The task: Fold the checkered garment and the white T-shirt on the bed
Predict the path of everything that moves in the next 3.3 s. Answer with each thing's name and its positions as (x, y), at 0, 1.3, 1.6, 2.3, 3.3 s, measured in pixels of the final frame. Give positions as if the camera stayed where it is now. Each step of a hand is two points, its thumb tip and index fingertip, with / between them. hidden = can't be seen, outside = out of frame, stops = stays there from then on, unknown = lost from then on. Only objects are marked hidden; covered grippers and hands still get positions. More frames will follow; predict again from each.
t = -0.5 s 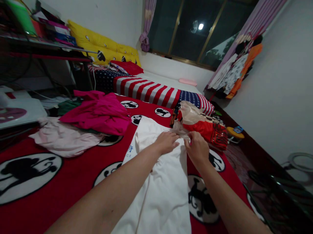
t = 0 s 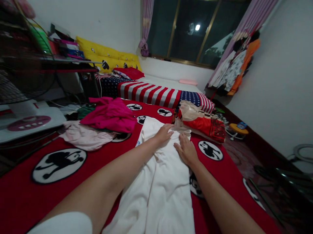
white T-shirt: (159, 174) (159, 211) (165, 151) (164, 158) (163, 160)
left hand: (172, 131)/(175, 125) outside (152, 131)/(155, 141) (145, 159)/(143, 157) (171, 132)/(170, 133)
right hand: (176, 142)/(180, 134) outside (193, 135)/(188, 148) (187, 161)/(187, 162) (176, 137)/(171, 135)

